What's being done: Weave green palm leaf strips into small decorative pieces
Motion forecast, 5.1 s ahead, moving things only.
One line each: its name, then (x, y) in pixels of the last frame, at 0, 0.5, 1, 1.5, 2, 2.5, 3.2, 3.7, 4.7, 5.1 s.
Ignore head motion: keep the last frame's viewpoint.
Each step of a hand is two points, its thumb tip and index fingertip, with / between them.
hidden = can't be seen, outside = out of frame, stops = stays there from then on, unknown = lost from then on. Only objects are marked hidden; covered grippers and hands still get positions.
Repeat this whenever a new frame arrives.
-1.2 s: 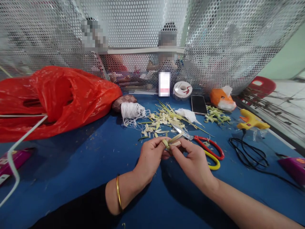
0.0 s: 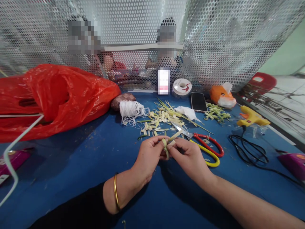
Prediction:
woven green palm leaf piece: (166, 144) (169, 142) (168, 139) (163, 135) (166, 139) (168, 142) (170, 139) (169, 138) (167, 139) (169, 140)
left hand: (171, 138)/(171, 138) (170, 143)/(173, 137) (173, 142)/(171, 137) (164, 136)/(162, 134) (170, 142)/(169, 138) (173, 145)/(175, 140) (172, 144)/(177, 136) (171, 142)/(173, 133) (172, 143)/(176, 137) (172, 143)/(167, 139)
right hand: (169, 146)/(173, 157) (172, 141)/(175, 145) (174, 139)/(176, 144) (174, 142)/(166, 140) (175, 144)/(167, 146) (175, 141)/(174, 147) (172, 141)/(175, 145) (174, 135)/(175, 143) (171, 145)/(165, 146) (174, 140)/(172, 144)

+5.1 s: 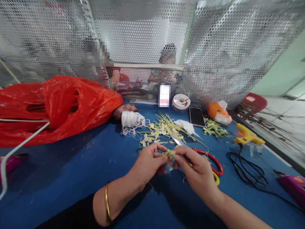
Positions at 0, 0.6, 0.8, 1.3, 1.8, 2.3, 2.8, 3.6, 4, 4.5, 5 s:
woven green palm leaf piece: (170, 155) (169, 154) (169, 154) (170, 157) (170, 154) (173, 161) (179, 176) (177, 182) (170, 164) (171, 169) (164, 145)
left hand: (172, 158)/(167, 153) (172, 153)/(167, 151) (171, 153)/(168, 151) (171, 159)/(171, 157) (173, 156)/(172, 156) (177, 166)/(176, 167) (186, 184)/(181, 191) (184, 181)/(184, 188) (177, 154)/(175, 165) (179, 165)/(178, 171) (171, 146)/(170, 146)
right hand: (174, 155)/(172, 159) (173, 154)/(173, 157) (173, 154)/(173, 157) (173, 154)/(176, 156) (175, 154)/(175, 154) (175, 153)/(171, 156) (171, 157)/(175, 161) (171, 156)/(172, 161) (172, 152)/(174, 158) (175, 151)/(179, 158) (184, 147)/(184, 157)

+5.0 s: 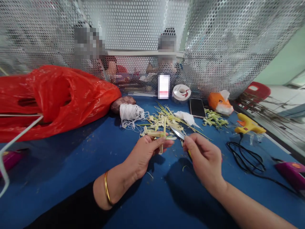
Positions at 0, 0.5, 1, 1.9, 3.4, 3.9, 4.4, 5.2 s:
woven green palm leaf piece: (163, 136) (168, 139) (166, 141) (165, 141) (176, 167) (177, 176) (169, 149) (172, 156)
left hand: (170, 137)/(169, 137) (172, 144)/(171, 138) (172, 142)/(169, 138) (174, 144)/(169, 141) (185, 165)/(174, 174) (183, 176)/(185, 186) (171, 139)/(170, 156) (174, 150)/(176, 158)
right hand: (183, 137)/(183, 147) (164, 152)/(164, 157) (162, 159)/(166, 167) (169, 147)/(170, 158) (170, 150)/(175, 155) (169, 153)/(174, 158) (178, 135)/(173, 141) (176, 136)/(175, 141)

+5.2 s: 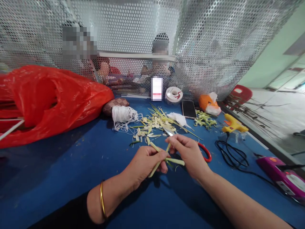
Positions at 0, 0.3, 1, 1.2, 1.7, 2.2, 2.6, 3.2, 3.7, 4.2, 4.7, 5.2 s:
woven green palm leaf piece: (165, 157) (156, 136) (160, 145) (159, 145) (165, 158) (168, 161) (159, 151) (162, 154) (162, 151) (162, 156) (164, 155) (168, 164)
left hand: (167, 151)/(169, 159) (159, 137)/(157, 132) (166, 147)/(163, 141) (165, 147)/(162, 141) (172, 152)/(169, 159) (175, 159)/(173, 166) (167, 147)/(163, 152) (169, 151)/(163, 157) (164, 147)/(165, 152) (168, 154)/(165, 156) (169, 153)/(167, 158) (176, 159)/(170, 167)
right hand: (168, 138)/(167, 142) (167, 140)/(167, 150) (157, 157)/(162, 164) (156, 157)/(161, 165) (166, 141)/(167, 150) (168, 140)/(168, 148) (163, 150)/(171, 160) (199, 121)/(197, 131) (168, 148)/(168, 149) (166, 150)/(168, 154) (168, 147)/(170, 153) (166, 148)/(167, 154)

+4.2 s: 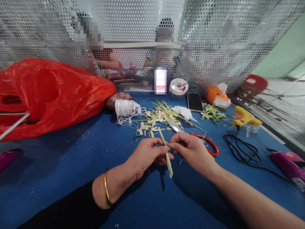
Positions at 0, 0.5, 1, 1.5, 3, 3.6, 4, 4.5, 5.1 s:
woven green palm leaf piece: (166, 149) (168, 148) (172, 158) (175, 166) (166, 137) (166, 141) (164, 140) (164, 141) (164, 137)
left hand: (172, 148)/(169, 149) (174, 147)/(171, 151) (181, 153)/(174, 160) (180, 164)/(174, 169) (168, 140)/(166, 133) (170, 144)/(166, 137) (165, 136)/(167, 135) (168, 139)/(167, 139) (163, 132)/(162, 135)
right hand: (170, 143)/(172, 147) (172, 141)/(174, 146) (170, 141)/(171, 148) (169, 145)/(173, 150) (163, 150)/(161, 150) (161, 155)/(167, 159) (170, 142)/(174, 154) (168, 150)/(176, 162) (176, 139)/(174, 145)

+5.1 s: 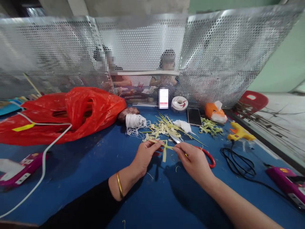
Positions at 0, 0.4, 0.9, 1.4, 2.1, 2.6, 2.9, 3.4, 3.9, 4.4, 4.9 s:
woven green palm leaf piece: (165, 146) (165, 148) (169, 155) (171, 156) (169, 156) (171, 156) (173, 155) (173, 154) (171, 155) (169, 158) (169, 157)
left hand: (165, 141)/(164, 144) (161, 144)/(160, 144) (165, 150)/(165, 149) (176, 164)/(171, 154) (165, 159)/(168, 160) (170, 163)/(171, 159) (164, 148)/(169, 156) (164, 147)/(168, 157) (170, 157)/(170, 159) (169, 158)/(168, 164) (169, 157)/(166, 166)
right hand: (175, 148)/(174, 153) (177, 147)/(173, 149) (170, 156)/(169, 157) (167, 158)/(170, 161) (171, 153)/(172, 155) (172, 152)/(176, 155) (174, 149)/(177, 152) (173, 148)/(176, 152) (172, 149)/(174, 154) (167, 153)/(171, 158) (168, 152)/(171, 157)

